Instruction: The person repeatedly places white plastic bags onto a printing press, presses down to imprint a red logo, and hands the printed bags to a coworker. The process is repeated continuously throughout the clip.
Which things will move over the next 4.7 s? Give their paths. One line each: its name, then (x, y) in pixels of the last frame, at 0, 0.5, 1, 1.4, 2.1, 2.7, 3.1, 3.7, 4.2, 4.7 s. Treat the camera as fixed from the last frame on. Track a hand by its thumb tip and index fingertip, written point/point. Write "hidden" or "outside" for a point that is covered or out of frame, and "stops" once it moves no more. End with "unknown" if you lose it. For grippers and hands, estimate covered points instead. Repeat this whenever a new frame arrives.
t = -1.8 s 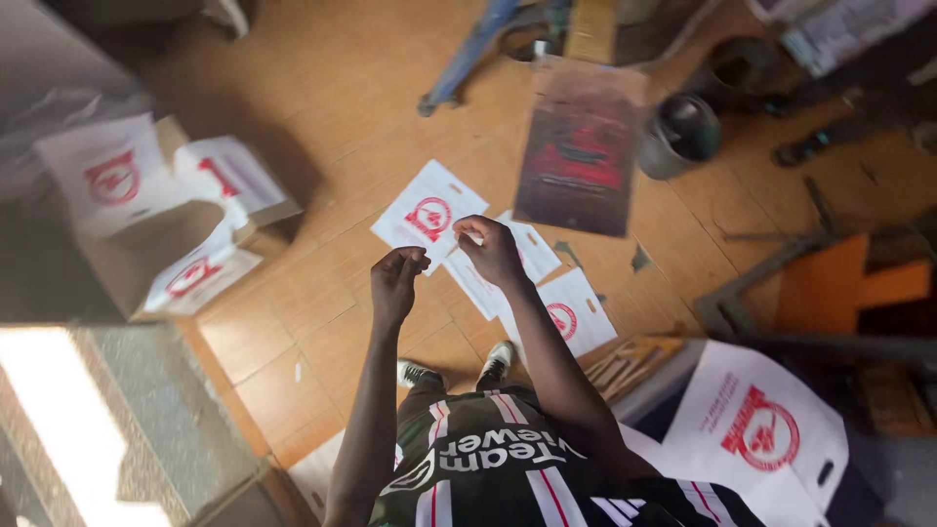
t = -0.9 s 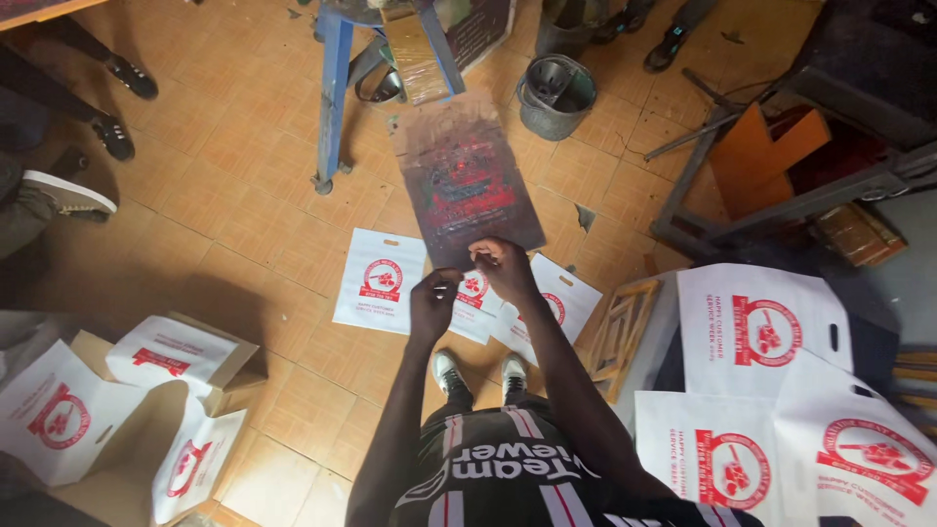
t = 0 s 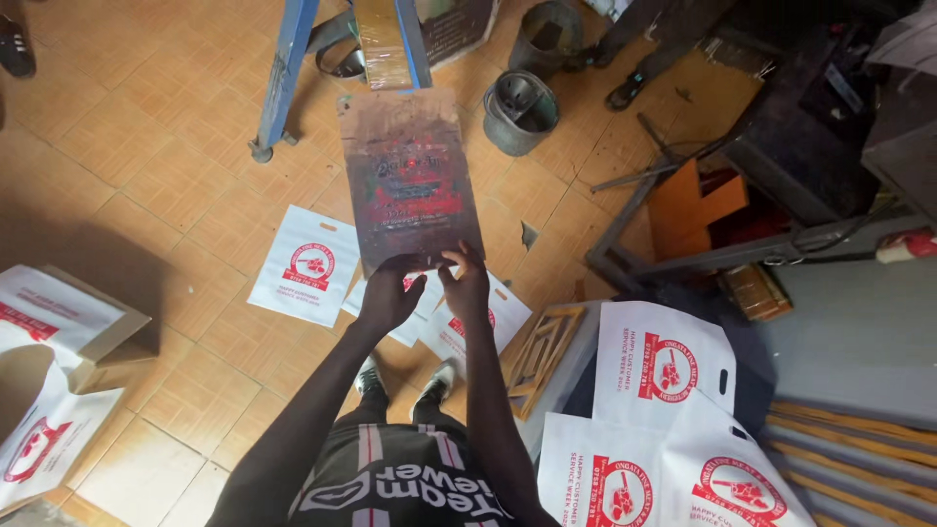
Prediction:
white bag with red logo: hidden hidden (703, 145) (703, 145) (497, 152) (462, 181) (467, 214) (462, 265) (448, 258) (424, 330)
ink-stained press platen: (410, 179) (326, 183) (326, 183) (326, 183) hidden hidden hidden hidden hidden hidden
left hand: (423, 278)/(428, 268) (435, 277)/(440, 268) (439, 275)/(443, 266) (463, 277)/(462, 261) (381, 267)/(365, 255) (354, 292)/(345, 275) (362, 298)/(357, 285) (359, 278)/(355, 268) (359, 272)/(354, 267) (318, 363)/(310, 356)
right hand: (439, 266)/(441, 252) (446, 262)/(450, 249) (450, 261)/(453, 250) (507, 251)/(510, 243) (501, 226)/(512, 223) (514, 257)/(514, 250) (499, 274)/(501, 269) (501, 253)/(500, 245) (497, 254)/(497, 249) (487, 314)/(486, 296)

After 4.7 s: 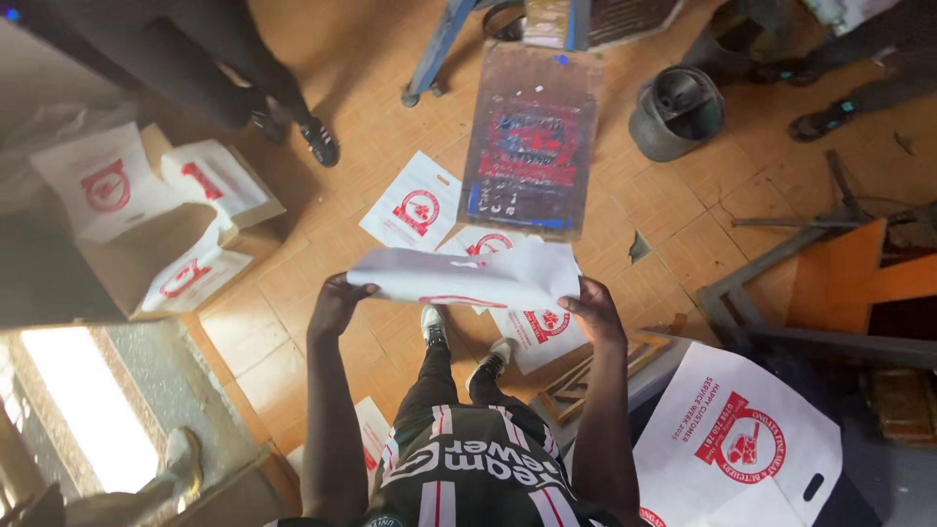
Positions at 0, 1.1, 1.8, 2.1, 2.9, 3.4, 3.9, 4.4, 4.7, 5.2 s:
white bag with red logo: (468, 278) (66, 504) outside outside hidden hidden hidden hidden hidden hidden
white bag with red logo: hidden hidden hidden hidden hidden hidden (762, 139) (762, 139) (566, 118) (484, 113)
left hand: (382, 287)/(379, 278) outside (139, 521)/(137, 520) (235, 388)/(231, 387) (435, 273)/(435, 275) (442, 248)/(443, 249) (462, 250)/(462, 252) (505, 271)/(481, 236) (453, 251)/(406, 224) (403, 250)/(393, 223)
right hand: (551, 301)/(556, 283) (205, 352)/(195, 346) (192, 390)/(176, 383) (266, 345)/(257, 339) (455, 274)/(449, 265) (442, 262)/(441, 251) (478, 264)/(474, 251) (543, 283)/(537, 272) (579, 252)/(585, 244) (562, 262)/(569, 265)

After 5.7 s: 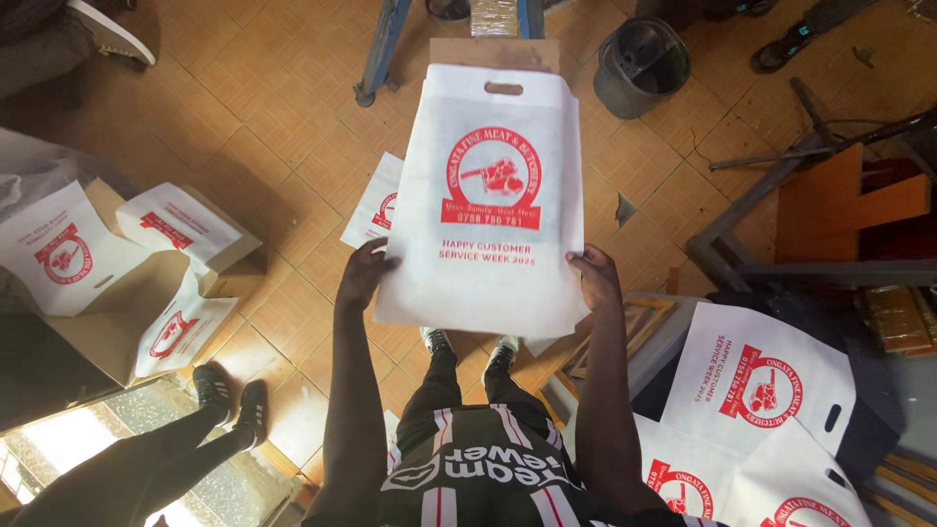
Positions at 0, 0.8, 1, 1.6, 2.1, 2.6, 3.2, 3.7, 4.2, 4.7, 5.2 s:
white bag with red logo: (488, 198) (496, 267) (504, 243) (502, 269) (461, 343) outside outside (26, 526) outside stops
left hand: (402, 260)/(392, 240) (409, 272)/(413, 259) (427, 222)/(423, 213) (438, 257)/(431, 254) (370, 342)/(362, 333) outside outside outside (198, 432)/(194, 439) (370, 316)/(367, 319) (465, 274)/(467, 273)
right hand: (566, 253)/(572, 252) (564, 273)/(565, 265) (577, 235)/(580, 225) (565, 228)/(567, 216) (559, 291)/(565, 263) (233, 370)/(228, 359) (92, 448)/(83, 456) (64, 422)/(43, 420) (227, 361)/(210, 358) (409, 296)/(395, 287) (510, 268)/(502, 256)

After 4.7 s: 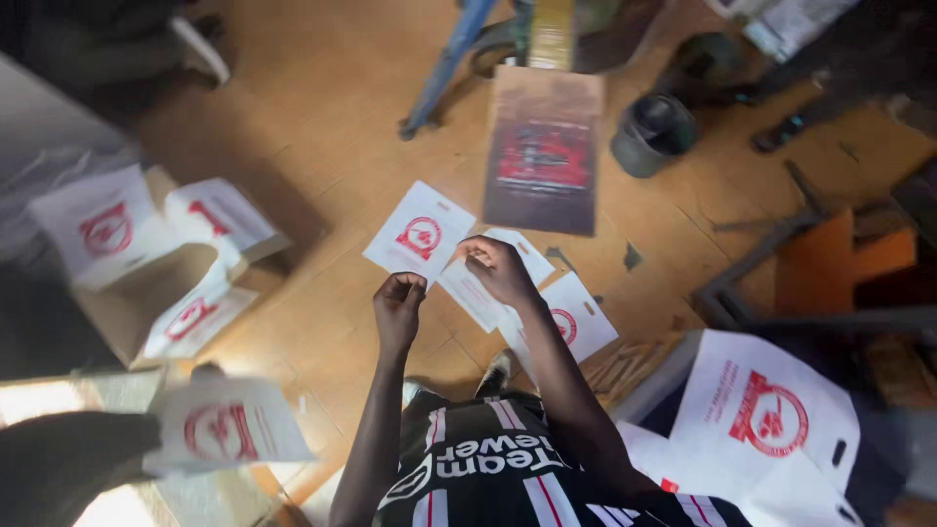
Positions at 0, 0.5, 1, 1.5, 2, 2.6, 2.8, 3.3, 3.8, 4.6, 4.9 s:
left hand: (424, 280)/(422, 283) (512, 253)/(513, 253) (512, 223)/(516, 222) (518, 233)/(524, 222) (526, 251)/(531, 216) (530, 223)/(506, 189) (539, 215)/(508, 179) (536, 213)/(502, 178) (540, 204)/(502, 171) (537, 207)/(502, 173) (508, 204)/(476, 171)
right hand: (465, 262)/(454, 252) (553, 249)/(547, 239) (542, 218)/(540, 207) (548, 224)/(550, 214) (543, 234)/(564, 213) (559, 219)/(594, 204) (569, 214)/(610, 209) (571, 216)/(609, 209) (583, 210)/(612, 208) (584, 207)/(611, 209) (552, 223)/(573, 220)

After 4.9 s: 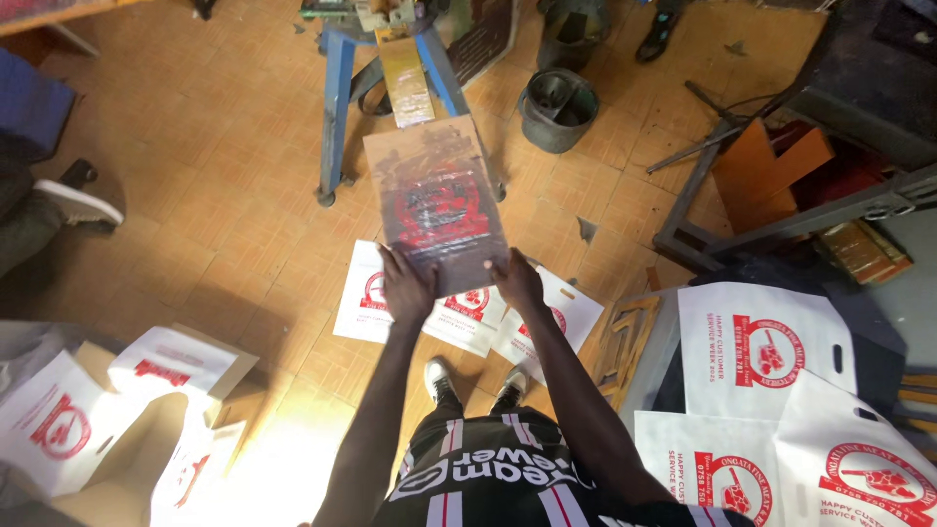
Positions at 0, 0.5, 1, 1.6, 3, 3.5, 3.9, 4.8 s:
white bag with red logo: hidden hidden (623, 114) (480, 193) (474, 307) (487, 342) (439, 387) outside
ink-stained press platen: (436, 208) (243, 216) (243, 216) hidden hidden hidden hidden hidden
left hand: (436, 268)/(392, 248) (445, 282)/(448, 284) (499, 292)/(499, 287) (452, 296)/(438, 289) (415, 341)/(412, 326) (417, 342)/(415, 342) (399, 443)/(391, 438) outside
right hand: (486, 268)/(506, 253) (446, 305)/(449, 306) (511, 304)/(505, 301) (570, 231)/(579, 228) (538, 302)/(546, 303) (544, 323)/(546, 312) (507, 339)/(509, 300) outside

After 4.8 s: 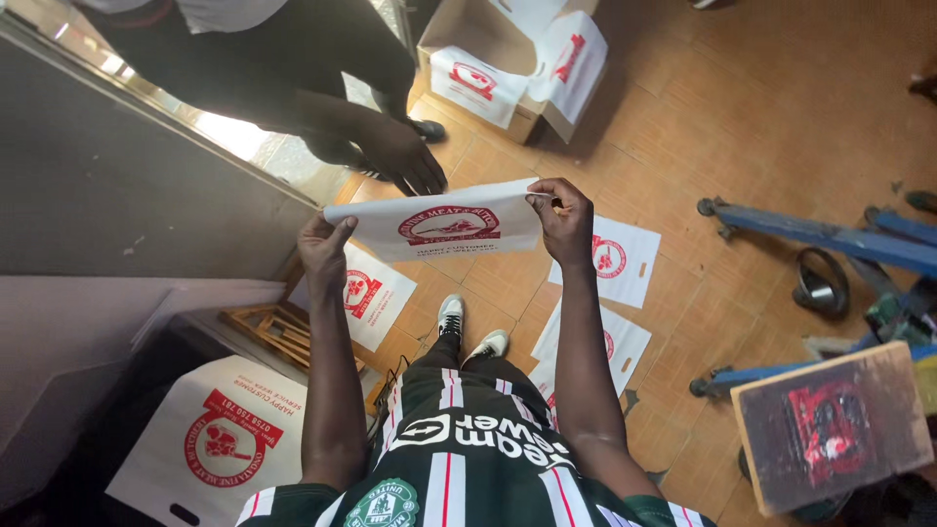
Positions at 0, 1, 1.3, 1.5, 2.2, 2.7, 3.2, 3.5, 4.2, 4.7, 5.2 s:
white bag with red logo: (444, 222) (436, 60) (436, 60) hidden hidden hidden hidden hidden hidden hidden hidden
ink-stained press platen: (832, 427) (832, 427) (832, 427) (832, 427) (832, 427) (840, 424) (841, 423) (833, 421) (840, 360) stops
left hand: (356, 217)/(345, 211) (582, 258)/(582, 253) (685, 360)/(687, 355) (722, 416)/(724, 414) (764, 433)/(773, 437) (723, 417)/(763, 416) (722, 420)/(750, 418) (709, 425)/(722, 419) (735, 433)/(742, 438) (737, 449)/(733, 442) (738, 474)/(740, 472)
right hand: (527, 195)/(530, 192) (603, 283)/(604, 274) (688, 365)/(694, 357) (733, 428)/(738, 419) (769, 446)/(775, 439) (761, 447)/(775, 457) (747, 426)/(777, 453) (739, 452)/(771, 474) (743, 430)/(752, 427) (762, 452)/(764, 446) (753, 492)/(748, 486)

